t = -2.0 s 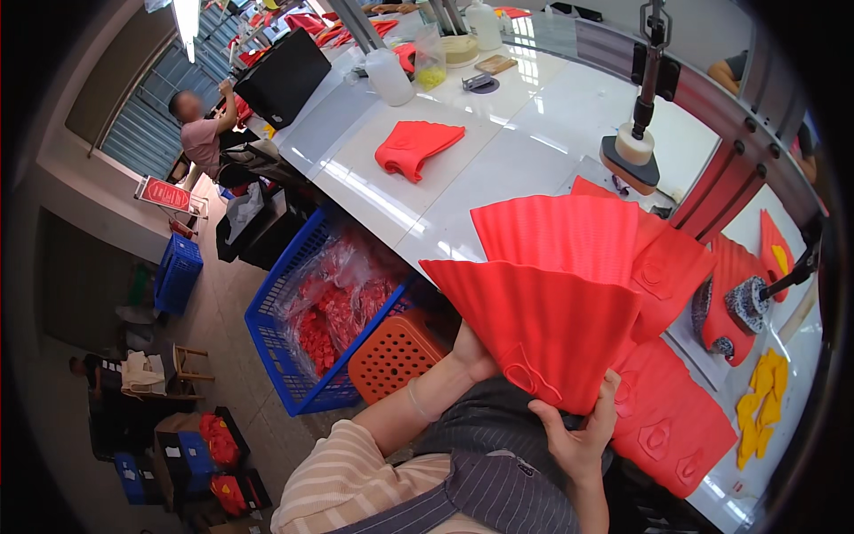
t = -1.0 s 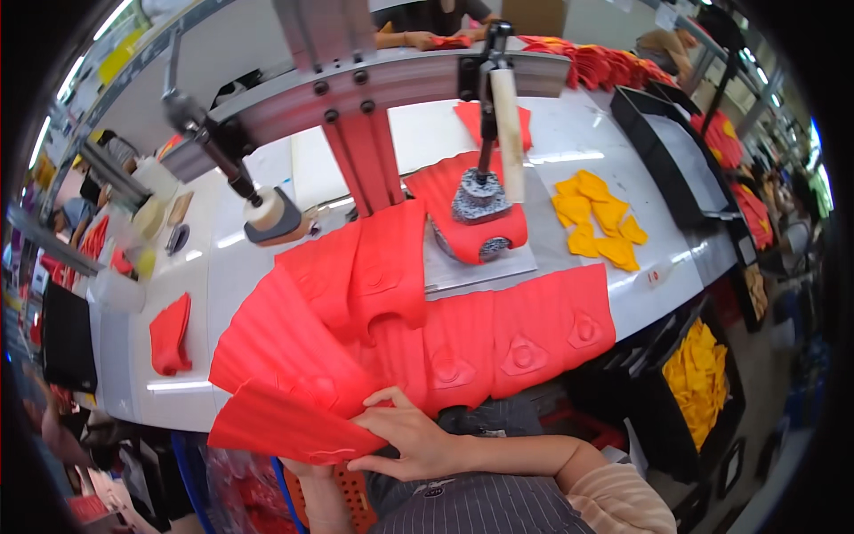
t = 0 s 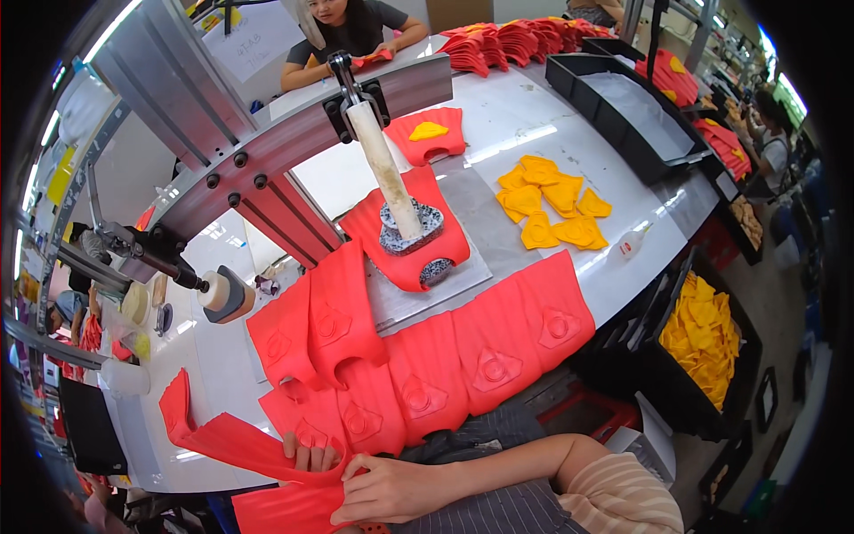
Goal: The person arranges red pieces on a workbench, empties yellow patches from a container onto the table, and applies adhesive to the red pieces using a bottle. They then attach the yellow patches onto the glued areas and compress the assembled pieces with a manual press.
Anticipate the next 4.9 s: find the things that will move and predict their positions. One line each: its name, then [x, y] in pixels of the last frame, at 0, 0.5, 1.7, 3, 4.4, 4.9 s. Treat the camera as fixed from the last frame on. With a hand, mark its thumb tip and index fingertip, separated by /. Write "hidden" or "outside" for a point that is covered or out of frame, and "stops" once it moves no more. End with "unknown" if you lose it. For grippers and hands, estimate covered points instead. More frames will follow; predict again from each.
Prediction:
red ribbed piece: [247, 447] [245, 447] [248, 446] [219, 464] [251, 346] [246, 349]
red ribbed piece: [287, 511] [286, 512] [288, 513] outside outside [277, 479]
left hand: [282, 465]/[291, 455] [277, 466]/[288, 454] [283, 458]/[292, 455] [228, 484]/[230, 469] [230, 358]/[234, 360] [246, 491]/[259, 470]
right hand: [360, 523]/[341, 516] [360, 522]/[340, 516] [361, 524]/[340, 518] outside outside/[352, 533] [309, 494]/[294, 465]

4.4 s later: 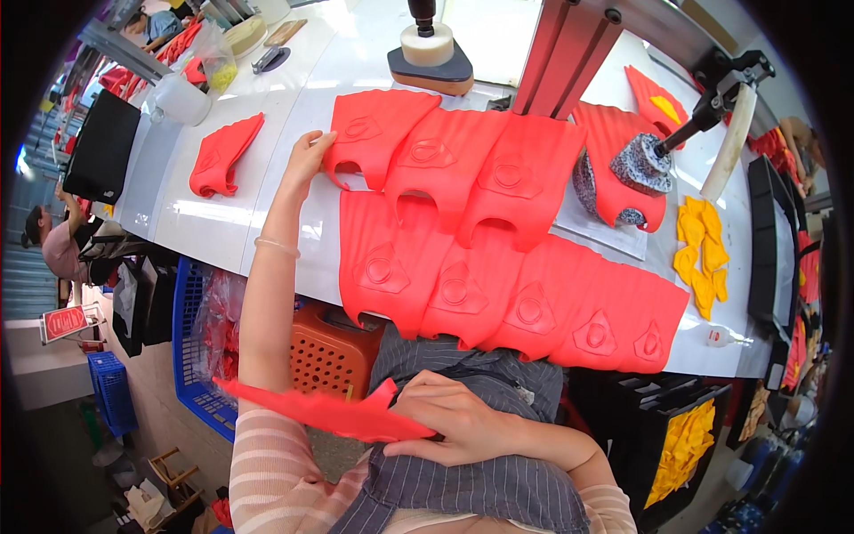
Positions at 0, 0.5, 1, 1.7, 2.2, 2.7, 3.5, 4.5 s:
red ribbed piece: [327, 411] [307, 296] [319, 257] [331, 244] stops
red ribbed piece: [222, 154] [222, 154] [222, 154] [222, 154] [222, 154] [211, 166] [218, 185] [216, 266]
red ribbed piece: [224, 156] [224, 156] [224, 156] [224, 156] [224, 156] [214, 169] [219, 189] [211, 290]
red ribbed piece: [223, 155] [223, 155] [223, 155] [223, 155] [223, 155] [212, 167] [220, 186] [215, 276]
left hand: [333, 132]/[329, 137] [247, 285]/[277, 267] [279, 247]/[279, 229] [259, 232]/[261, 220] [263, 230]/[259, 219] [232, 188]/[209, 199] [218, 198]/[206, 194] [194, 310]/[210, 271]
right hand: [392, 454]/[388, 422] [359, 344]/[352, 293] [342, 342]/[351, 296] [380, 408]/[374, 391] [376, 400]/[367, 384] [374, 397]/[366, 384] [338, 365]/[321, 349] [272, 250]/[266, 218]

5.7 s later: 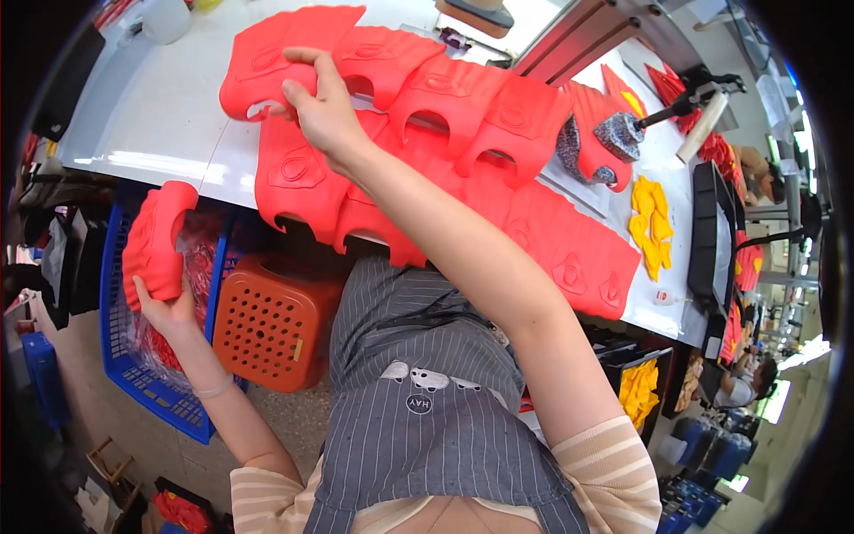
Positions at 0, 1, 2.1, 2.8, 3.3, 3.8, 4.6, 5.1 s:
red ribbed piece: [278, 60] [318, 55] [318, 55] [318, 55] [325, 55] [322, 47] stops
red ribbed piece: [157, 246] [232, 150] [243, 148] [239, 153] stops
red ribbed piece: [163, 240] [235, 136] [555, 124] [545, 132] [576, 174] [566, 172] [472, 171] [532, 269]
left hand: [133, 271]/[143, 254] [165, 201]/[192, 166] [209, 128]/[230, 135] [210, 135]/[199, 149] [333, 64]/[298, 26] [335, 52]/[311, 27] [415, 185]/[428, 164] [529, 314]/[513, 272]
right hand: [285, 83]/[290, 55] [324, 159]/[322, 127] [615, 208]/[623, 173] [619, 208]/[615, 169] [635, 243]/[633, 213] [621, 244]/[625, 212] [654, 301]/[665, 319] [645, 329]/[660, 336]

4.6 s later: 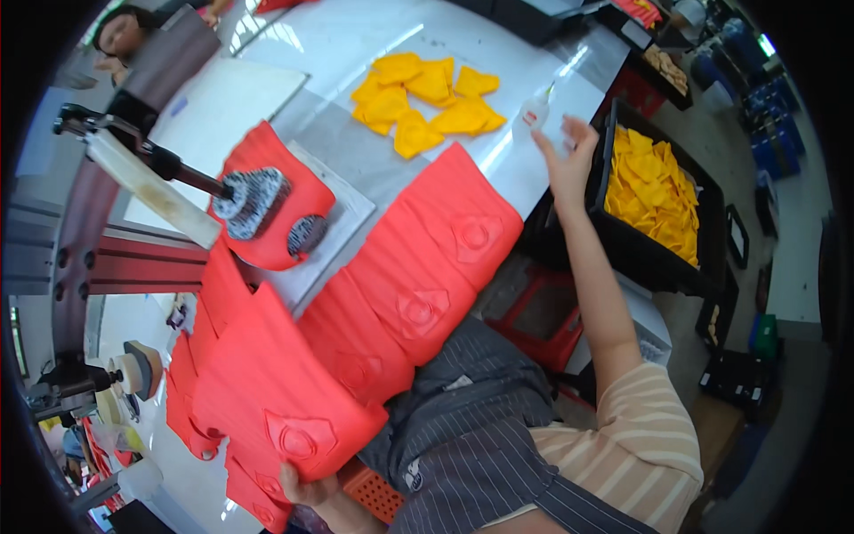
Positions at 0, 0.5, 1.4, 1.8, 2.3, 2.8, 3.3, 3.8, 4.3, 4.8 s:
red ribbed piece: [283, 390] [386, 366] [259, 458] [258, 445] [252, 451] stops
small glue bottle: [535, 111] [535, 111] [523, 114] [291, 282] [279, 289] stops
left hand: [281, 472]/[273, 428] [413, 432]/[385, 388] [259, 509]/[249, 482] [259, 489]/[244, 475] [221, 490]/[202, 485] [516, 360]/[519, 345] [553, 302]/[551, 295] [543, 305]/[542, 299] [542, 297]/[544, 293] [532, 339]/[524, 332]
right hand: [530, 136]/[566, 124] [567, 151]/[587, 133] [510, 119]/[513, 107] [310, 291]/[306, 265] [348, 302]/[351, 276] [651, 243]/[651, 241] [660, 230]/[662, 231] [634, 207]/[636, 206] [633, 212]/[634, 211] [626, 216]/[625, 211]

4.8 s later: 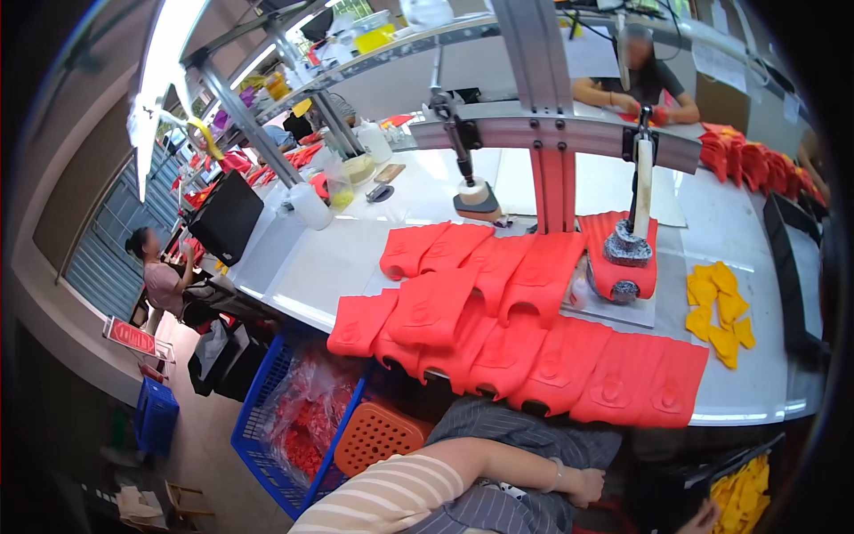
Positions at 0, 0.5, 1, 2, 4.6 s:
black plastic tray: [727, 494] [727, 494] [726, 523] outside [764, 437]
heap of yellow patches: [741, 497] [741, 497] [741, 497] [723, 530] [774, 428]
left hand: [579, 505]/[580, 497] [588, 504]/[594, 500] [657, 494]/[669, 481] [701, 454]/[705, 449] unknown
right hand: [711, 500]/[712, 499] [674, 449]/[675, 451] unknown

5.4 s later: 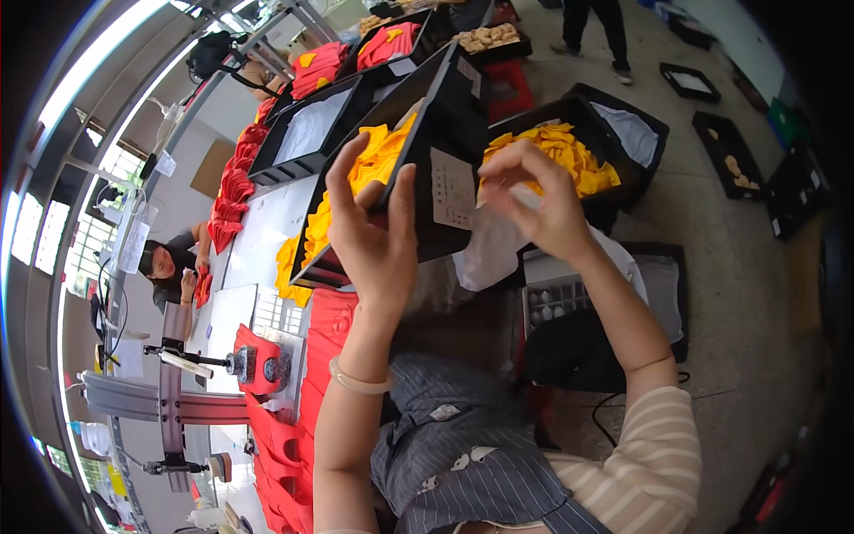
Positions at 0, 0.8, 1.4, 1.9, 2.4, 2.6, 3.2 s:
black plastic tray: [394, 174] [398, 174] [360, 187] [344, 195] [324, 223] [320, 238] [289, 270]
heap of yellow patches: [358, 174] [364, 167] [330, 191] [318, 202] [310, 219] [306, 234] [281, 253]
white liner sheet: [500, 240] [526, 264] [532, 291] stops
white paper label: [452, 190] [445, 189] [434, 184] [451, 147] [537, 100] [639, 69] hidden
left hand: [409, 173]/[366, 143] [397, 172]/[344, 142] [393, 177]/[325, 142] [400, 173]/[326, 137] [436, 175]/[360, 135] [438, 206]/[358, 156] [312, 243]/[267, 229]
right hand: [486, 199]/[492, 174] [560, 189]/[558, 156] [464, 194]/[472, 182] [463, 121]/[474, 121] [551, 100]/[550, 95] [627, 81]/[602, 73] unknown

